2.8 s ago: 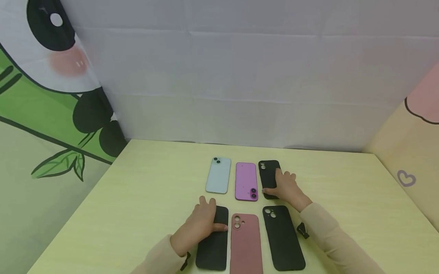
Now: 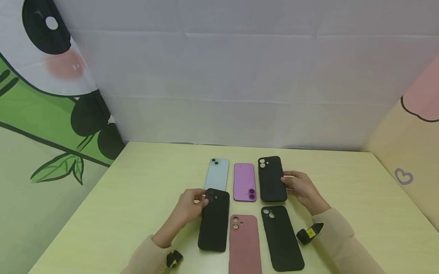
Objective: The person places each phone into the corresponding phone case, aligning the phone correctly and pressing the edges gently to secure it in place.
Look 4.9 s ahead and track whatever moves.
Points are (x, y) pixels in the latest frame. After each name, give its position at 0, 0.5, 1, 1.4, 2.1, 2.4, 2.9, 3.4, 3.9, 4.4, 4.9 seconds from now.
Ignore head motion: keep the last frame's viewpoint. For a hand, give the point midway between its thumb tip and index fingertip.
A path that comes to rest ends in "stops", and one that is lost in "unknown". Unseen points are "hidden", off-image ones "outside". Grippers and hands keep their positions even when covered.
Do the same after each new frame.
black phone: (214, 219) (219, 207) (227, 197) (230, 193) (234, 190) (235, 190) (237, 192) (237, 194) (237, 195) hidden hidden
black phone case: (272, 179) (270, 179) (265, 181) (261, 182) (255, 187) (253, 188) (253, 190) stops
left hand: (203, 196) (205, 186) (210, 179) (213, 175) (220, 171) (223, 172) (226, 173) (227, 174) (228, 174) stops
right hand: (275, 175) (274, 175) (269, 177) (265, 178) (258, 183) (257, 184) (255, 185) (254, 186) stops

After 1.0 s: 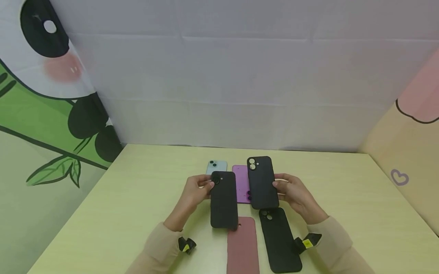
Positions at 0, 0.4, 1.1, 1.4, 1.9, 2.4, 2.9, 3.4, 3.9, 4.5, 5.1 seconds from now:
black phone: (224, 199) (228, 195) (231, 192) (232, 192) (234, 194) (234, 195) (234, 197) hidden hidden hidden hidden
black phone case: (263, 183) (259, 184) (253, 189) (251, 190) (250, 191) (249, 192) (248, 193) (247, 193) (248, 193) (247, 194) (249, 199)
left hand: (208, 181) (211, 177) (218, 173) (221, 174) (223, 174) (224, 175) (225, 176) (227, 175) (228, 175) (228, 176) (231, 178)
right hand: (266, 179) (263, 180) (255, 184) (254, 185) (253, 187) (251, 188) (250, 190) (251, 190) (251, 190) (252, 191) (251, 187)

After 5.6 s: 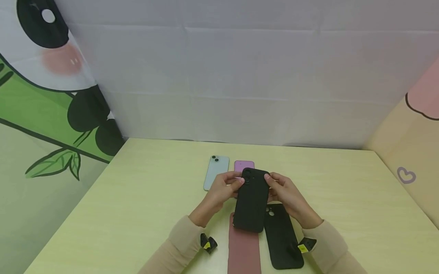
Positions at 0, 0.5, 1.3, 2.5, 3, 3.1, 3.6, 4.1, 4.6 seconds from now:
black phone case: (252, 200) (254, 201) (268, 185) (267, 188) (266, 185) (264, 183) (262, 179) (258, 180) (259, 187)
left hand: (238, 178) (241, 179) (244, 201) (242, 203) (239, 196) (236, 193) (233, 182) stops
right hand: (256, 179) (258, 179) (276, 168) (276, 168) (277, 168) (277, 168) (276, 168) (269, 169) (270, 171)

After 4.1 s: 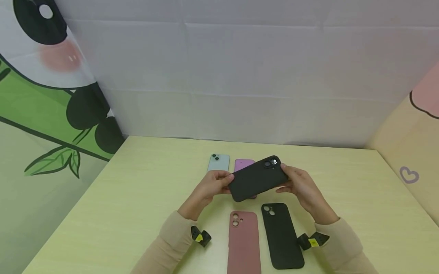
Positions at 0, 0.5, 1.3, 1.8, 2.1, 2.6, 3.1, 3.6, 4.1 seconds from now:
left hand: (229, 178) (230, 180) (231, 180) (232, 179) (232, 180) (231, 184) (225, 178) (225, 172) (224, 169)
right hand: (270, 168) (270, 170) (271, 169) (271, 170) (274, 169) (278, 168) (273, 172) (274, 170) (269, 178)

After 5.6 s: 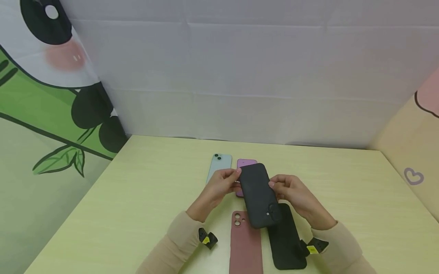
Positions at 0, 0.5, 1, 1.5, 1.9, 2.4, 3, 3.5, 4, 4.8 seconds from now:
black phone case: (260, 195) (265, 183) (267, 182) (271, 190) (276, 188) (277, 180) stops
left hand: (237, 172) (248, 190) (250, 198) (254, 205) (257, 199) (261, 192) (261, 191) (261, 194) stops
right hand: (260, 185) (269, 176) (271, 175) (275, 173) (279, 167) (280, 162) (278, 165) (278, 169) (278, 169) (275, 171)

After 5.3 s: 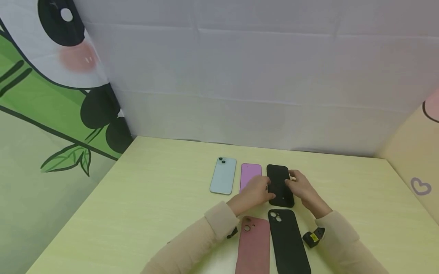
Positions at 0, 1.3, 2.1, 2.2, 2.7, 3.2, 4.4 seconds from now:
purple phone: (250, 174) (250, 174) (254, 183) stops
left hand: (265, 190) (248, 175) (250, 177) (250, 176) (252, 176) (252, 174) (241, 169)
right hand: (280, 175) (255, 210) (251, 234) (252, 234) (251, 235) (251, 238) (252, 241)

